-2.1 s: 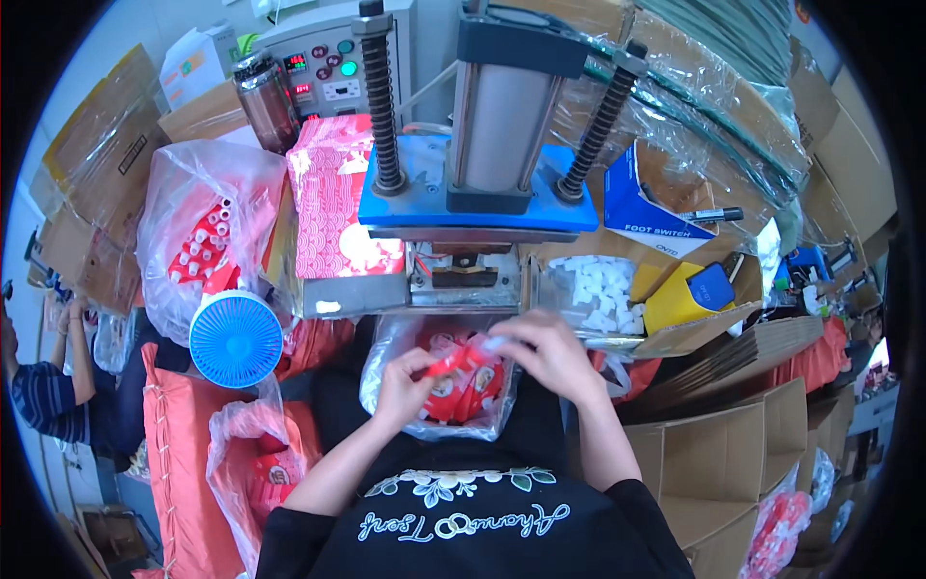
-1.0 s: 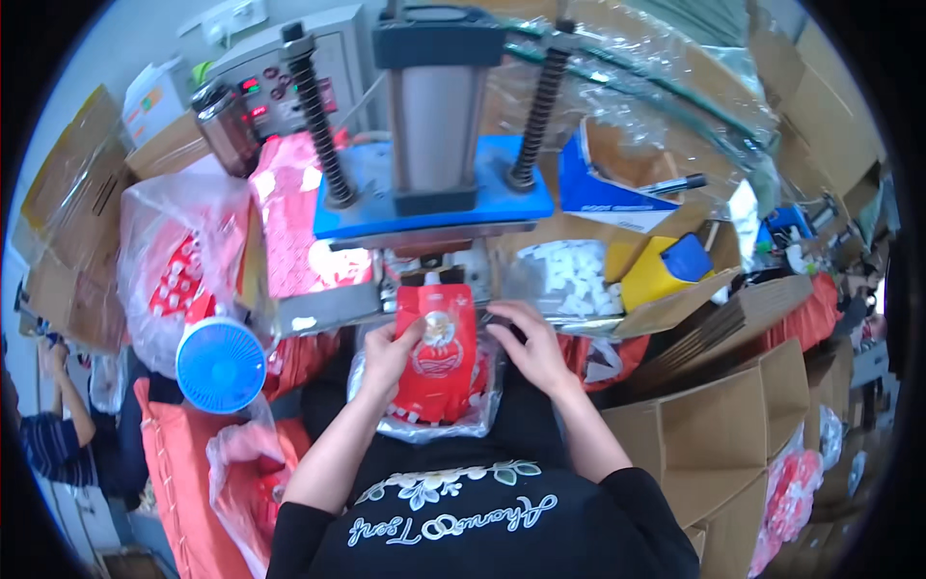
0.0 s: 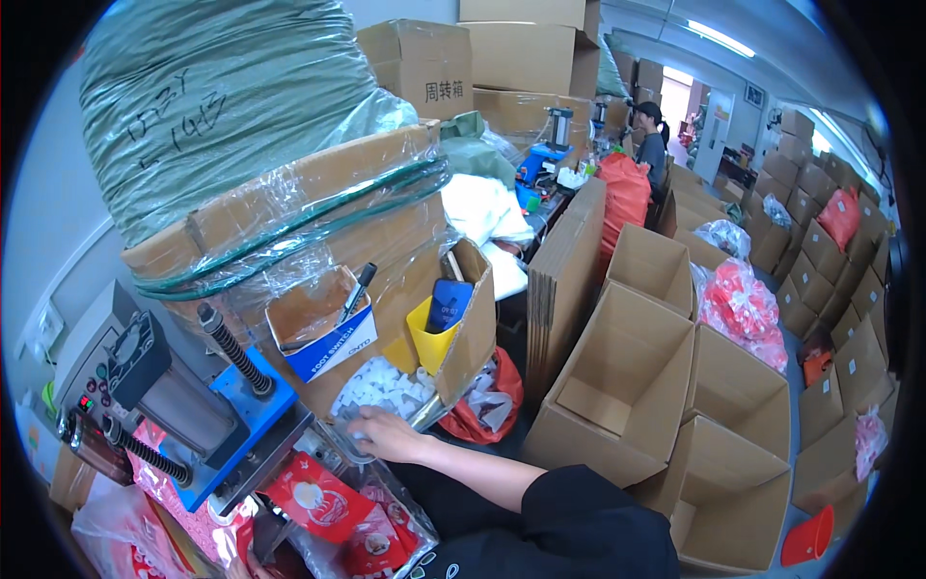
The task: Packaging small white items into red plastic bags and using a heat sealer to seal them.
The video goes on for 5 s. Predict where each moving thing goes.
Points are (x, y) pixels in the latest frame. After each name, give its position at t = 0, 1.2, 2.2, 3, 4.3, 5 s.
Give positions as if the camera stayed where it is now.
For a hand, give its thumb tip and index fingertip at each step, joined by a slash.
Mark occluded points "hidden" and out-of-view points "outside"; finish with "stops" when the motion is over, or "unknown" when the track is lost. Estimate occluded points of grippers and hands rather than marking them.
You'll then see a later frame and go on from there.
red pouch: hidden hidden hidden (194, 506) (352, 529) (326, 495)
white plastic spout: hidden hidden (360, 421) (293, 473) hidden hidden
white plastic spout: hidden hidden hidden hidden (345, 519) (288, 466)
left hand: (257, 554)/(247, 541) (304, 504)/(305, 498) (260, 557)/(248, 548) (314, 510)/(321, 511) (356, 551)/(355, 547) (307, 501)/(315, 499)
right hand: (357, 439)/(352, 429) (381, 423)/(374, 411) (356, 434)/(352, 418) (354, 470)/(341, 452) (354, 520)/(345, 514) (342, 443)/(337, 430)

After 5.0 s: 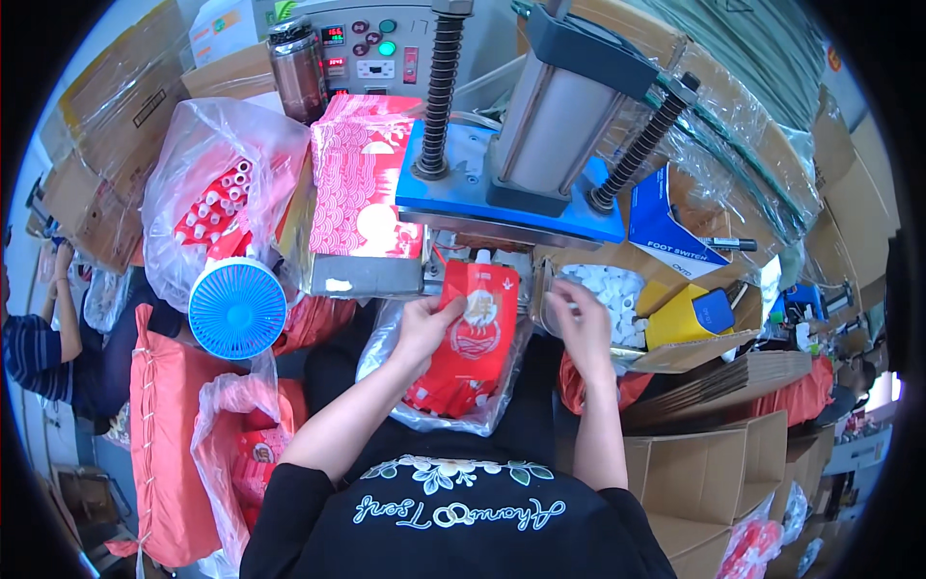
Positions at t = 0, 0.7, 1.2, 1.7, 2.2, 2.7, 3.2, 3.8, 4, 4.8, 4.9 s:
red pouch: (362, 195) (368, 265) (460, 362) (471, 313) (482, 314) hidden hidden hidden hidden hidden hidden
red pouch: hidden hidden (365, 191) (365, 191) (364, 270) (468, 367) (479, 319) (482, 310) (482, 310) hidden hidden
red pouch: hidden hidden hidden hidden hidden (365, 190) (365, 190) (361, 193) (372, 272) (472, 325) (476, 311)
white plastic spout: hidden (572, 302) (487, 328) hidden hidden hidden hidden hidden hidden hidden hidden
white plastic spout: hidden hidden hidden hidden (575, 291) (484, 330) (489, 270) hidden hidden hidden hidden
white plastic spout: hidden hidden hidden hidden hidden hidden hidden hidden (581, 315) (486, 283) (483, 260)
left hand: (463, 298)/(465, 302) (367, 300)/(367, 287) (448, 360)/(446, 358) (458, 286)/(457, 290) (361, 301)/(362, 291) (443, 363)/(443, 355) (471, 319)/(466, 322) (403, 267)/(382, 229) (376, 306)/(368, 276) (461, 329)/(457, 334) (467, 307)/(465, 316)
right hand: (553, 297)/(557, 284) (567, 311)/(568, 293) (485, 337)/(488, 315) (581, 300)/(586, 284) (570, 295)/(572, 286) (496, 333)/(497, 318) (546, 302)/(558, 278) (580, 304)/(586, 298) (583, 318)/(591, 304) (518, 311)/(524, 286) (546, 304)/(555, 283)

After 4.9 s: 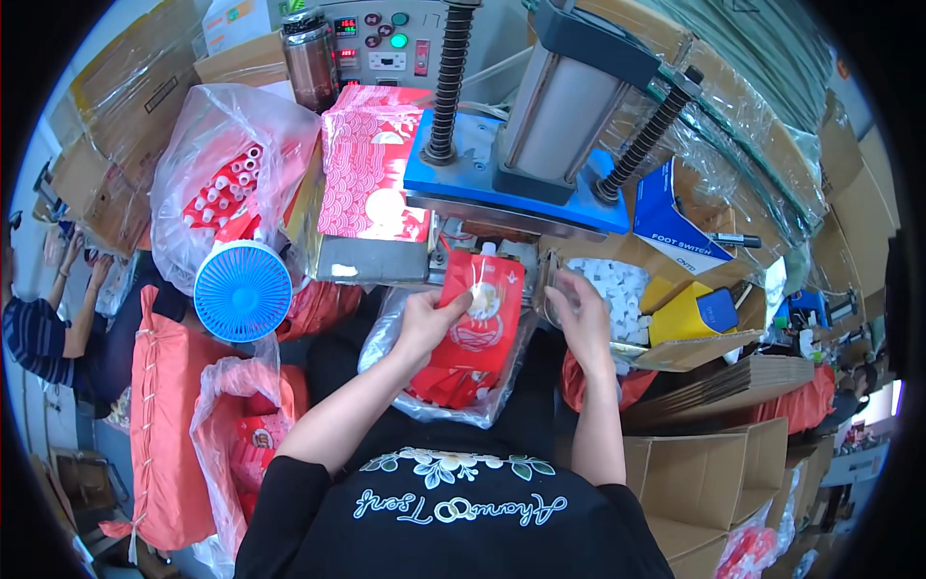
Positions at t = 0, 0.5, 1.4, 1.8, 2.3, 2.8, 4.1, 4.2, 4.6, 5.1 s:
red pouch: (372, 177) (370, 184) (477, 316) (479, 304) (489, 302) hidden hidden hidden hidden hidden
red pouch: hidden hidden (369, 176) (369, 176) (378, 254) (462, 353) hidden hidden hidden hidden
red pouch: hidden hidden hidden hidden hidden (366, 180) (439, 293) (447, 327) (477, 343) (488, 306)
white plastic spout: hidden (577, 306) (492, 269) hidden hidden hidden hidden hidden hidden hidden
white plastic spout: hidden hidden hidden hidden (590, 294) (482, 331) hidden hidden hidden hidden
white plastic spout: hidden hidden hidden hidden hidden hidden (506, 310) (485, 320) (501, 312) (498, 258)
left hand: (471, 297)/(469, 306) (408, 256)/(392, 218) (465, 315)/(463, 319) (459, 273)/(459, 274) (375, 286)/(376, 277) (448, 358)/(447, 352) (414, 321)/(414, 308) (419, 335)/(418, 326) (464, 348)/(463, 344) (476, 305)/(473, 310)
right hand: (550, 296)/(560, 276) (566, 309)/(572, 303) (528, 301)/(546, 267) (598, 318)/(609, 304) (587, 305)/(590, 289) (483, 342)/(481, 324) (502, 322)/(512, 309) (482, 333)/(489, 319) (503, 321)/(498, 310) (549, 297)/(558, 272)

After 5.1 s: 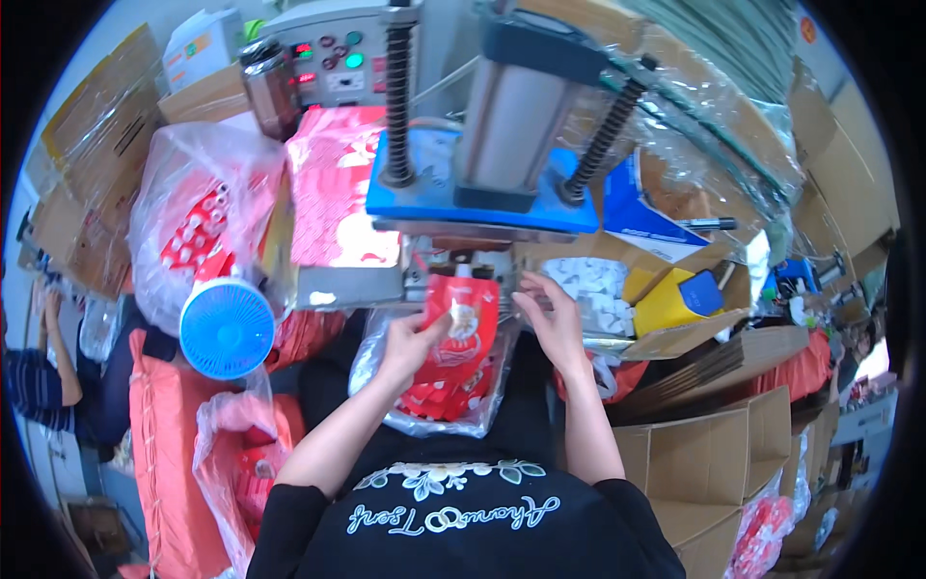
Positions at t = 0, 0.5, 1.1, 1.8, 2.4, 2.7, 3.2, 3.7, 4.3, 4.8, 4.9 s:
red pouch: (460, 318) (428, 313) hidden hidden hidden hidden hidden hidden hidden hidden hidden
red pouch: (339, 203) (339, 203) (433, 337) (448, 315) (450, 313) (450, 313) hidden hidden hidden hidden hidden
red pouch: hidden hidden hidden (320, 214) (343, 285) (413, 344) (452, 316) (428, 322) hidden hidden hidden
red pouch: hidden hidden hidden hidden hidden (315, 205) (315, 205) (315, 205) (429, 332) (464, 355) (451, 333)
white plastic spout: hidden hidden hidden hidden (551, 288) (465, 338) (450, 257) hidden hidden hidden hidden
white plastic spout: hidden hidden hidden hidden hidden hidden hidden hidden (492, 301) (461, 304) (452, 280)
left hand: (447, 320)/(446, 325) (360, 264)/(352, 247) (387, 359)/(388, 342) (437, 293)/(437, 301) (341, 316)/(340, 307) (411, 364)/(411, 355) (435, 295)/(438, 302) (332, 285)/(321, 253) (388, 339)/(389, 332) (433, 349)/(429, 348) (434, 331)/(432, 332)
right hand: (518, 302)/(524, 276) (531, 297)/(536, 279) (452, 347)/(449, 330) (549, 305)/(548, 290) (547, 297)/(547, 278) (467, 342)/(471, 324) (560, 297)/(568, 281) (507, 325)/(508, 307) (504, 322)/(508, 302) (487, 333)/(494, 304) (512, 322)/(518, 296)

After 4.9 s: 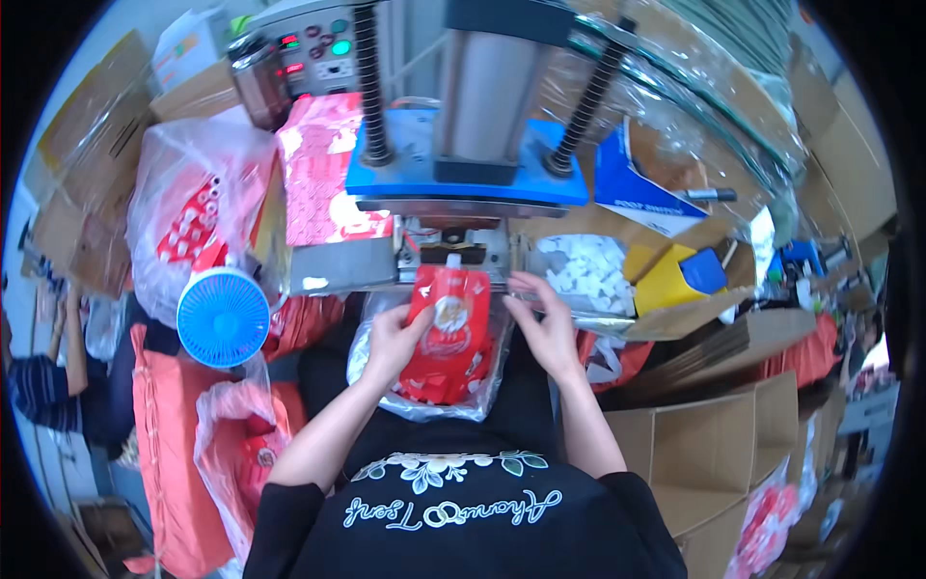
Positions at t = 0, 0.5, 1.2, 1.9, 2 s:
red pouch: (330, 182) (330, 182) (343, 238) (449, 308) (449, 302)
white plastic spout: hidden hidden (549, 283) (452, 260) (449, 252)
left hand: (433, 313)/(432, 314) (399, 251)/(400, 251) (371, 298)/(354, 261) (434, 313)/(434, 321) (435, 305)/(436, 313)
right hand: (512, 303)/(518, 277) (540, 296)/(538, 279) (548, 288)/(549, 272) (497, 288)/(503, 262) (510, 287)/(516, 262)

